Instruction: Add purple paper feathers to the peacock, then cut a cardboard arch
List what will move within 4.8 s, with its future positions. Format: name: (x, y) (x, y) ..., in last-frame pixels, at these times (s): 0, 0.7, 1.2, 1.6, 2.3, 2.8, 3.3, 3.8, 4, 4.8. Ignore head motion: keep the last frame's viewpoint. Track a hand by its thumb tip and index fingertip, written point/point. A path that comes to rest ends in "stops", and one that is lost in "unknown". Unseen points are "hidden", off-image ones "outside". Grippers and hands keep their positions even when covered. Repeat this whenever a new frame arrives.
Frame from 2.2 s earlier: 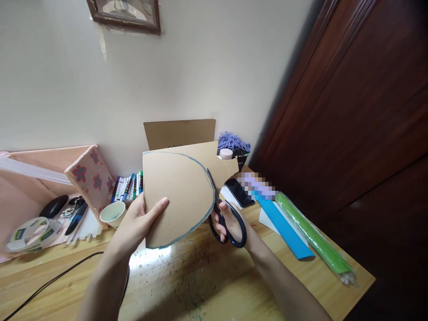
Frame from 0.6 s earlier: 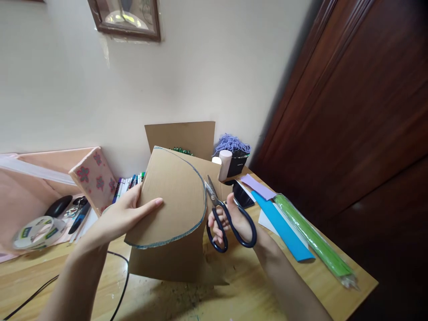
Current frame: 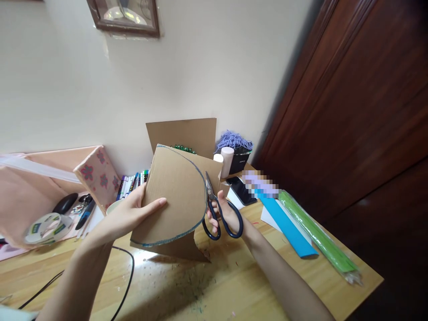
cardboard arch piece with blue outline: (173, 194) (171, 190) (169, 196) (168, 207) (172, 207) (181, 199) (157, 175) (154, 175) (156, 177) (157, 178)
black-handled scissors: (221, 201) (220, 192) (219, 187) (220, 185) (216, 198) (218, 183) (206, 189) (198, 201) (200, 201) (202, 203)
small cardboard offcut: (217, 177) (219, 165) (220, 159) (227, 165) (224, 187) stops
left hand: (165, 198)/(165, 184) (162, 193)/(165, 178) (153, 196)/(158, 183) (150, 206)/(158, 193) (162, 210)/(161, 203) (164, 200)/(170, 199) (171, 188)/(166, 179) (172, 188)/(170, 183) stops

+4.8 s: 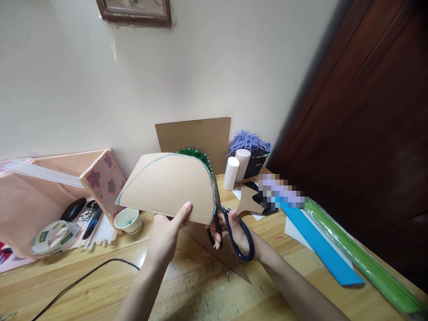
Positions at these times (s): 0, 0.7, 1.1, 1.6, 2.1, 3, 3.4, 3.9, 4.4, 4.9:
cardboard arch piece with blue outline: (169, 187) (172, 191) (168, 189) (171, 190) (171, 188) (174, 190) (175, 190) (176, 190) (169, 184) (180, 191)
left hand: (190, 202)/(186, 190) (197, 206)/(192, 195) (193, 206)/(189, 195) (195, 209)/(194, 200) (193, 209)/(189, 195) (197, 211)/(195, 199) (195, 209)/(192, 195) (194, 211)/(190, 197) (186, 203)/(181, 194) (185, 207)/(184, 198)
right hand: (234, 210)/(210, 229) (223, 219)/(221, 234) (231, 220)/(217, 233) (226, 223)/(221, 235) (232, 221)/(218, 233) (227, 220)/(225, 232) (225, 218)/(222, 229) (222, 214)/(221, 228) (241, 211)/(215, 228) (245, 214)/(219, 227)

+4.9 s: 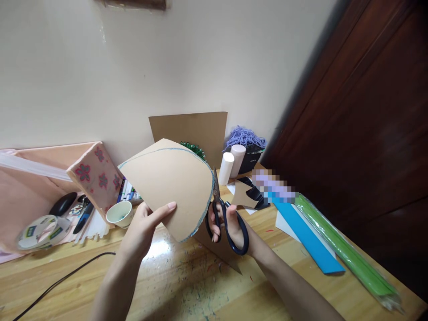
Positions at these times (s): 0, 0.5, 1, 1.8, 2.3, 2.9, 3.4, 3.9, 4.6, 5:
left hand: (177, 202)/(176, 192) (179, 202)/(175, 188) (174, 202)/(174, 190) (168, 199)/(166, 190) (177, 197)/(169, 185) (166, 199)/(162, 190) (169, 200)/(163, 190) (167, 199)/(164, 191) (170, 199)/(168, 192) (163, 195)/(159, 187)
right hand: (236, 208)/(211, 221) (241, 205)/(208, 221) (242, 204)/(210, 222) (212, 210)/(211, 221) (220, 209)/(210, 222) (232, 208)/(208, 228) (230, 212)/(211, 227) (214, 215)/(212, 225) (217, 211)/(210, 223) (219, 213)/(209, 223)

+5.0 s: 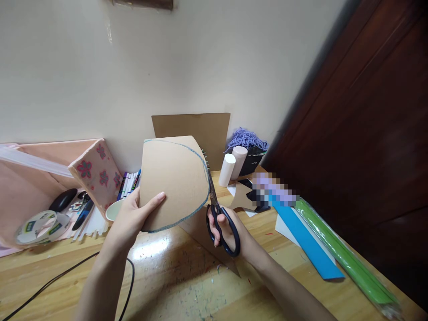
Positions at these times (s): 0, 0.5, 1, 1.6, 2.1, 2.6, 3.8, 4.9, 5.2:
cardboard arch piece with blue outline: (173, 182) (175, 186) (176, 188) (172, 183) (183, 172) (183, 177) (178, 180) (175, 183) (182, 182)
black-handled scissors: (217, 214) (217, 214) (216, 215) (216, 216) (221, 212) (222, 212) (221, 208) (219, 208) (223, 208)
left hand: (165, 194)/(161, 186) (166, 198)/(162, 189) (163, 198)/(160, 187) (154, 195)/(152, 186) (152, 190)/(155, 178) (180, 198)/(173, 187) (174, 193)/(161, 177) (169, 197)/(165, 183) (174, 195)/(170, 183)
right hand: (221, 215)/(209, 224) (217, 216)/(208, 225) (225, 213)/(207, 227) (214, 218)/(210, 228) (226, 208)/(211, 222) (229, 208)/(211, 219) (226, 201)/(212, 216) (227, 204)/(211, 217) (232, 204)/(213, 217)

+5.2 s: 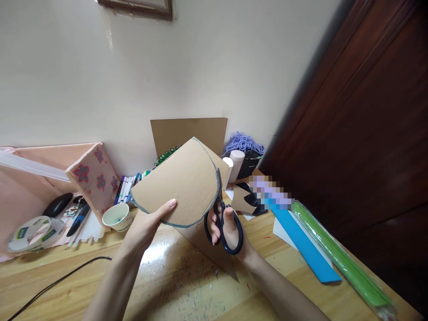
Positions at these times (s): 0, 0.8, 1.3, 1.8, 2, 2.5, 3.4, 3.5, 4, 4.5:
cardboard arch piece with blue outline: (181, 185) (171, 192) (170, 192) (172, 195) (179, 186) (172, 191) (165, 192) (165, 192) (173, 193) (175, 190)
black-handled scissors: (221, 211) (220, 211) (219, 211) (218, 211) (220, 207) (218, 211) (212, 211) (213, 212) (217, 212) (221, 208)
left hand: (173, 199)/(169, 187) (161, 205)/(156, 187) (159, 201)/(156, 184) (160, 205)/(156, 185) (165, 194)/(160, 180) (162, 190)/(155, 181) (157, 192)/(149, 180) (159, 193)/(150, 182) (165, 194)/(157, 182) (166, 193)/(159, 179)
right hand: (230, 208)/(211, 221) (232, 200)/(213, 222) (219, 203)/(213, 220) (221, 200)/(211, 218) (221, 202)/(212, 218) (229, 198)/(208, 223) (225, 192)/(201, 225) (225, 192)/(202, 226) (230, 197)/(205, 220) (223, 200)/(214, 217)

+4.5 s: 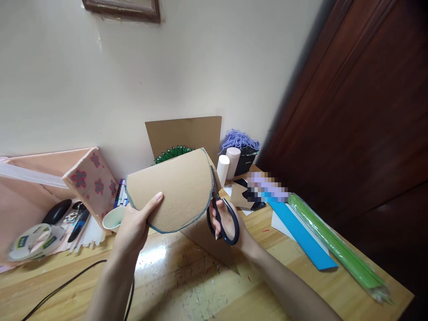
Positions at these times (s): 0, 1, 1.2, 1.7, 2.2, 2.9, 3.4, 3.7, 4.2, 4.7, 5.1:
cardboard arch piece with blue outline: (173, 190) (173, 197) (176, 197) (168, 197) (171, 202) (160, 210) (154, 224) (176, 251) (199, 253) (203, 207) (186, 208)
black-handled scissors: (217, 205) (223, 207) (226, 206) (221, 204) (221, 206) (217, 209) (219, 206) (219, 220) (235, 242) (232, 231) (234, 241)
left hand: (163, 193)/(156, 181) (164, 198)/(156, 185) (167, 197)/(158, 184) (159, 196)/(151, 180) (161, 199)/(155, 184) (145, 206)/(143, 190) (137, 219)/(142, 203) (161, 235)/(164, 221) (181, 211)/(187, 212) (194, 211)/(191, 203) (174, 208)/(173, 202)
right hand: (219, 197)/(212, 214) (226, 193)/(211, 216) (232, 190)/(212, 214) (220, 193)/(214, 211) (223, 193)/(212, 210) (223, 200)/(211, 219) (226, 197)/(213, 216) (209, 227)/(216, 231) (222, 244)/(228, 242) (228, 225)/(222, 231) (245, 230)/(224, 244)

